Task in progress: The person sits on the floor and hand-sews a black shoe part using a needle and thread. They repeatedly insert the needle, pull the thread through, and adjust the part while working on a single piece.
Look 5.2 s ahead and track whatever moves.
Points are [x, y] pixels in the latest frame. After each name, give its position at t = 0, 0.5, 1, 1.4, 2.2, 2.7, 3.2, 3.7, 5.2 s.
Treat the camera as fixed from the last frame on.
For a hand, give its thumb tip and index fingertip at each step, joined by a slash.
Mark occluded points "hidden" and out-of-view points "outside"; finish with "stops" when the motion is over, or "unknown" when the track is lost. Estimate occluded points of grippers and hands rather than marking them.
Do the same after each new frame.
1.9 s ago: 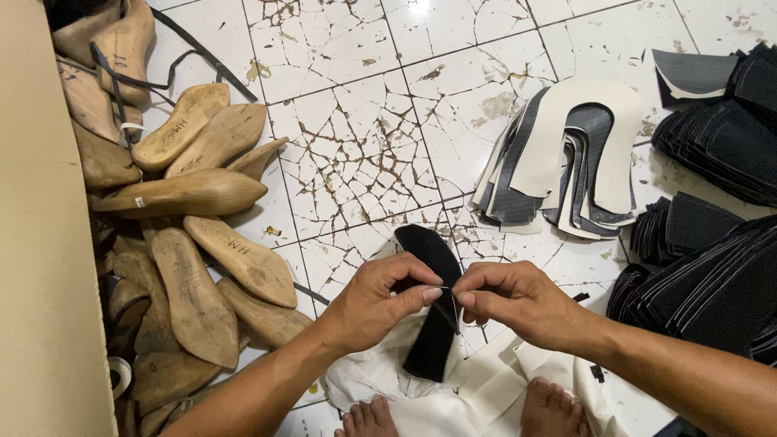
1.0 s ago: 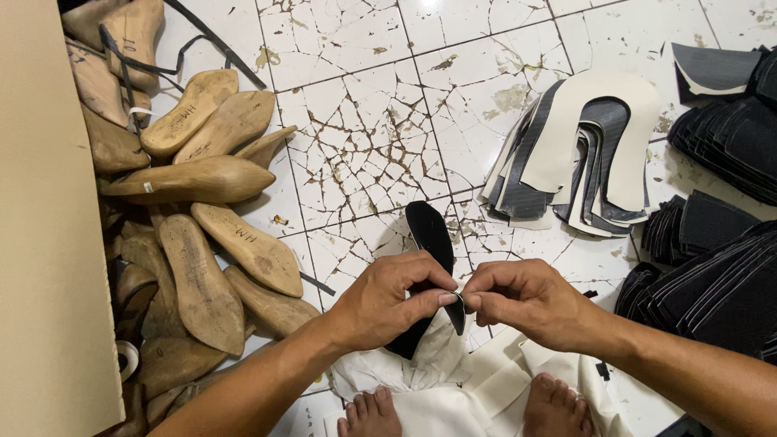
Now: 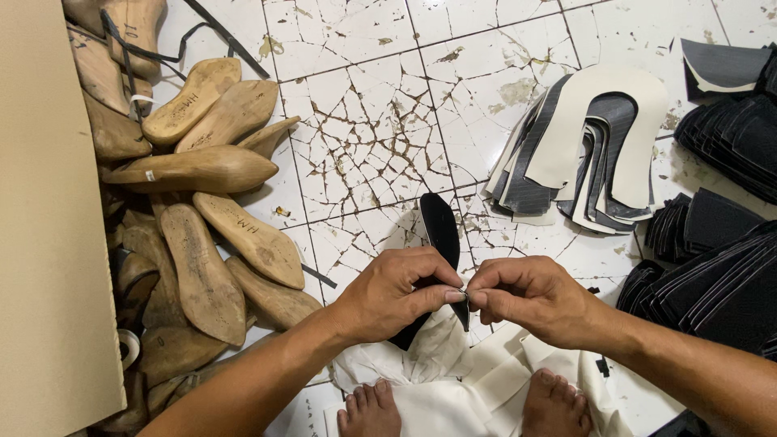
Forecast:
left hand: [457, 297]/[455, 288] [459, 291]/[455, 284] [466, 285]/[461, 286] [466, 284]/[464, 287] [462, 292]/[459, 296] [459, 296]/[453, 299] [456, 307]/[448, 310] [455, 306]/[455, 307] [452, 307]/[451, 316]
right hand: [481, 298]/[467, 302] [476, 297]/[473, 300] [488, 279]/[484, 281] [481, 284]/[483, 280] [480, 292]/[480, 292] [478, 295]/[475, 294] [474, 303]/[478, 305] stops

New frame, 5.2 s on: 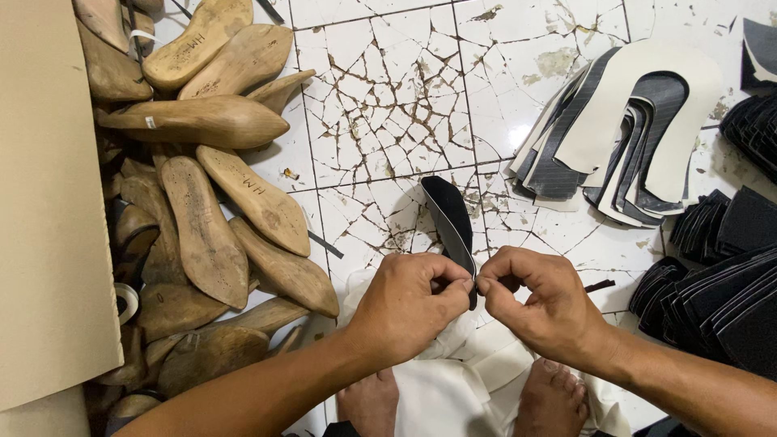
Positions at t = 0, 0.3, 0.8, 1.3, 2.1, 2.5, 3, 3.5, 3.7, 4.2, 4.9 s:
black U-shaped shoe upper piece: [458, 238] [456, 239] [455, 237] [453, 235] [456, 243] [457, 244] [476, 249] [467, 223] [471, 224] [456, 250] [436, 256]
left hand: [466, 291]/[463, 300] [461, 294]/[458, 297] [462, 291]/[457, 294] [468, 296]/[463, 293] [470, 305]/[467, 304] [465, 309]/[466, 306] [438, 324]/[426, 300] [427, 317]/[413, 313] [443, 319]/[432, 315] [443, 232]/[442, 243] [446, 284]/[449, 290]
right hand: [491, 290]/[485, 292] [487, 294]/[482, 294] [485, 294]/[481, 297] [487, 293]/[484, 293] [488, 299]/[485, 307] [490, 296]/[488, 306] [513, 250]/[505, 252] [469, 280]/[464, 261] [482, 242]/[502, 220] [470, 257]/[461, 233] [464, 300]/[456, 271]

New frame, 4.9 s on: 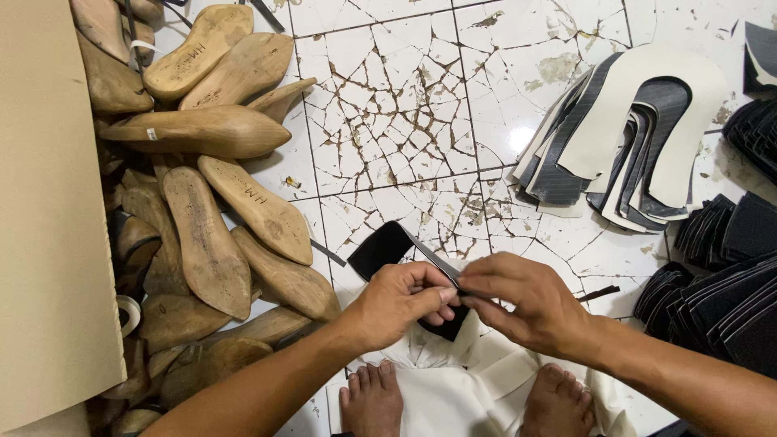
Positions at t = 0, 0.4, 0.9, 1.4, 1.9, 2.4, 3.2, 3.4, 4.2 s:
black U-shaped shoe upper piece: [439, 265] [447, 272] [445, 274] [445, 276] [445, 278] [445, 279] [446, 277] [448, 279] [450, 288]
left hand: [450, 293]/[453, 298] [439, 295]/[446, 303] [435, 294]/[440, 303] [434, 296]/[438, 305] [431, 297]/[436, 306] [429, 301]/[438, 312] [450, 299]/[451, 315] [454, 309]/[453, 318] [452, 320]/[455, 330]
right hand: [469, 310]/[461, 280] [479, 308]/[468, 291] [479, 316]/[466, 297] [478, 325]/[462, 302] [481, 329]/[463, 306] [472, 321]/[461, 306] [471, 313]/[464, 314] [471, 312]/[467, 313] [469, 320]/[467, 323]

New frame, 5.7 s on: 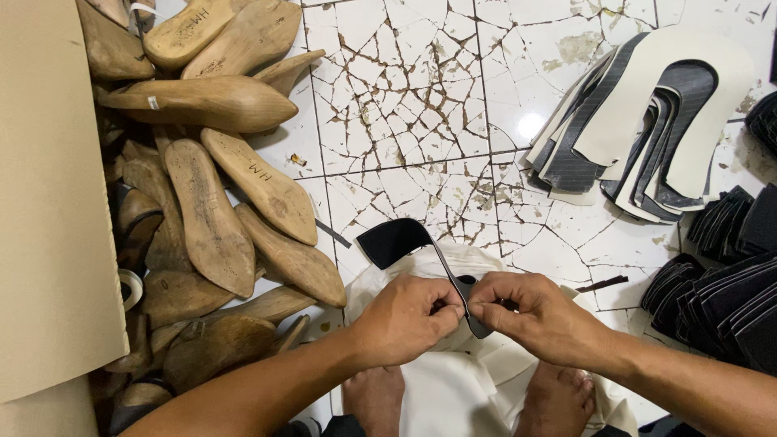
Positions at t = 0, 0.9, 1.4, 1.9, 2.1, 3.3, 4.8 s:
black U-shaped shoe upper piece: [459, 284] [461, 288] [459, 287] [461, 282] [460, 283] [461, 286] [532, 227]
left hand: [456, 315]/[454, 321] [459, 312]/[455, 320] [458, 312]/[457, 318] [467, 310]/[466, 323] [469, 319]/[466, 325] [465, 319]/[461, 319] [449, 292]/[436, 293]
right hand: [477, 310]/[472, 320] [479, 309]/[475, 318] [481, 311]/[479, 316] [485, 318]/[487, 311] [490, 320]/[490, 312] [484, 317]/[480, 315] [552, 209]/[550, 204]

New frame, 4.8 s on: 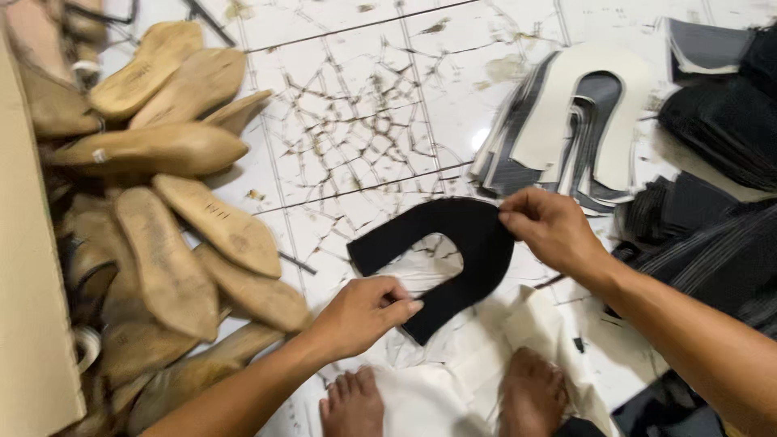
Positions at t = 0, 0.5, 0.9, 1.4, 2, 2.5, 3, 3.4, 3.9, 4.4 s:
black U-shaped shoe upper piece: [477, 235] [505, 223] stops
black U-shaped shoe upper piece: hidden [768, 249] outside [497, 286] [464, 255] [454, 287] [452, 291] [451, 293] stops
left hand: [415, 307]/[404, 311] [396, 306]/[384, 309] [398, 308]/[389, 310] [453, 299]/[456, 233] [442, 252]/[450, 248] [442, 280]/[454, 265] [446, 281]/[454, 265] [448, 282]/[454, 268] [453, 289]/[459, 275] [452, 289]/[458, 274]
right hand: [503, 216]/[501, 211] [640, 312]/[664, 253] [681, 309]/[675, 280] [481, 259]/[462, 241] [471, 277]/[465, 271] [466, 279]/[459, 294] [468, 283]/[458, 292] stops

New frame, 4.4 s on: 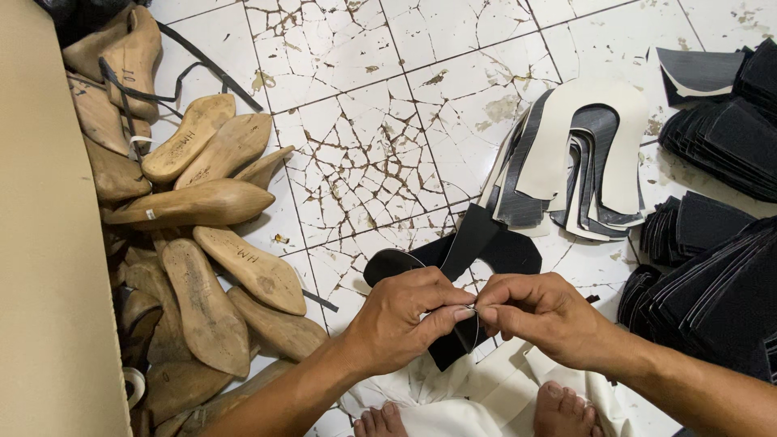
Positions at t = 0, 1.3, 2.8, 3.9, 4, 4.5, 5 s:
black U-shaped shoe upper piece: [466, 325] [465, 321] [464, 311] [461, 302] stops
left hand: [465, 316]/[471, 302] [463, 314]/[470, 301] [462, 303]/[447, 283] [460, 317]/[460, 317] stops
right hand: [488, 311]/[477, 323] [484, 311]/[474, 323] [492, 312]/[490, 316] [478, 316]/[478, 322] stops

